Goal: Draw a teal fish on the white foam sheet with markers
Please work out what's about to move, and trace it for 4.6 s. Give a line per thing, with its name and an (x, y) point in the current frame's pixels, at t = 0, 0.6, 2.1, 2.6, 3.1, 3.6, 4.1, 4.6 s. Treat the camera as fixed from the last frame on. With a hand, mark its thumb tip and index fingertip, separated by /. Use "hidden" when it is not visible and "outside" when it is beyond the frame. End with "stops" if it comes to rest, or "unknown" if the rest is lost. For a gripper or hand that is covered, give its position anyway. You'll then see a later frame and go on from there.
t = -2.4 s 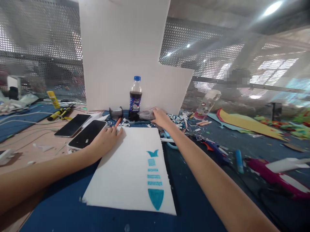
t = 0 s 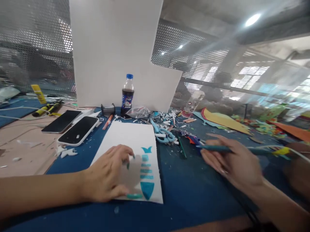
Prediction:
teal marker: (232, 150) (167, 134) (158, 153) stops
left hand: (128, 190)/(129, 166) (126, 178)/(127, 144) (127, 176)/(131, 142) (127, 174)/(131, 144) (127, 176)/(132, 142) (128, 177)/(131, 143) (127, 177)/(129, 151) (128, 177)/(130, 150)
right hand: (214, 132)/(223, 159) (153, 128)/(156, 132) (139, 154)/(154, 159) stops

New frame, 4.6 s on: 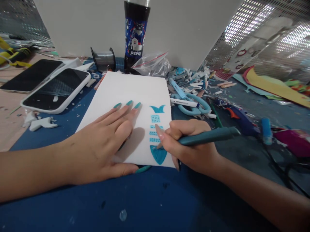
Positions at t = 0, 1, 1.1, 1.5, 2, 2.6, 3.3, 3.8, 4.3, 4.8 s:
left hand: (138, 166)/(141, 125) (138, 166)/(141, 118) (139, 167)/(143, 118) (137, 166)/(138, 125) (138, 166)/(144, 118) (138, 166)/(141, 123) (135, 167)/(144, 115) (135, 163)/(145, 112) (134, 166)/(144, 116) (136, 165)/(143, 117)

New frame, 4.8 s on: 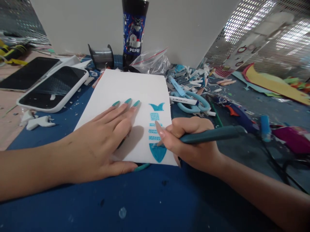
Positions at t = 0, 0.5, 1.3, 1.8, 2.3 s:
teal marker: (204, 136) (224, 124) (207, 159) (167, 228) (242, 177)
left hand: (135, 164)/(142, 115) (127, 144)/(131, 139) (127, 144)/(140, 131) (123, 214)/(133, 185) (119, 100)/(115, 73)
right hand: (157, 132)/(194, 143) (199, 103)/(193, 124) unknown

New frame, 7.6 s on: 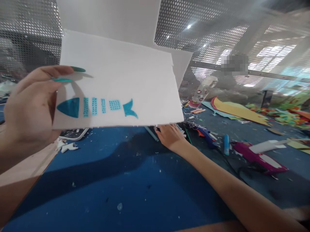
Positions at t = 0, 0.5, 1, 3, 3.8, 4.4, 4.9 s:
white foam sheet with teal fish: (119, 82) (149, 137) (164, 140) (140, 142) (150, 139) (134, 141) (134, 141)
white marker with blue end: hidden hidden hidden hidden (185, 112) (166, 135) (158, 158)
translucent marker cap: hidden hidden hidden hidden (101, 146) (119, 144) (119, 145)
left hand: (64, 87)/(69, 72) (109, 123)/(114, 121) (116, 131)/(118, 126) (101, 174)/(106, 180) (103, 144)/(103, 147) (122, 151)/(121, 141) (120, 152)/(117, 149)

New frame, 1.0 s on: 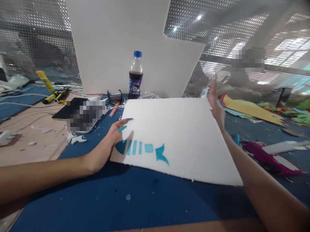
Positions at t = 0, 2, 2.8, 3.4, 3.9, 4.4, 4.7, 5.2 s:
white foam sheet with teal fish: (172, 137) (150, 137) (156, 136) (141, 136) stops
white marker with blue end: hidden hidden (196, 108) (177, 131) (168, 155) (166, 156) stops
translucent marker cap: hidden hidden (110, 139) (126, 139) stops
left hand: (125, 125)/(125, 121) (113, 167)/(117, 172) (113, 137)/(113, 141) (130, 145)/(129, 136) (128, 147)/(124, 143) stops

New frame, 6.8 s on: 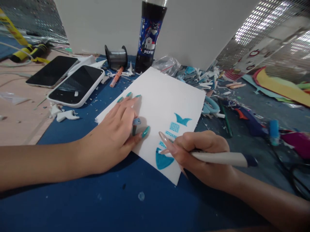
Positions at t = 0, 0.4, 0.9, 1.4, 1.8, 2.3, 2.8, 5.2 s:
white foam sheet with teal fish: (155, 118) (155, 118) (155, 118) (155, 118) (155, 118) (155, 118) (158, 123) (162, 144)
white marker with blue end: (210, 157) (221, 153) (211, 150) (194, 152) (175, 162) (181, 179) (242, 95) hidden
translucent marker cap: (137, 121) (136, 122) (140, 129) (144, 140) (142, 154) hidden hidden hidden
left hand: (138, 130)/(135, 125) (138, 130)/(134, 126) (143, 139)/(141, 133) (151, 159)/(145, 142) (145, 174)/(152, 147) (154, 171)/(177, 147) (138, 169)/(171, 113) (124, 114)/(145, 109)
right hand: (163, 143)/(202, 160) (178, 138)/(202, 159) (213, 132)/(179, 143) (184, 149)/(187, 152) (197, 175)/(186, 166) (198, 191)/(183, 182) (254, 95)/(225, 124) unknown

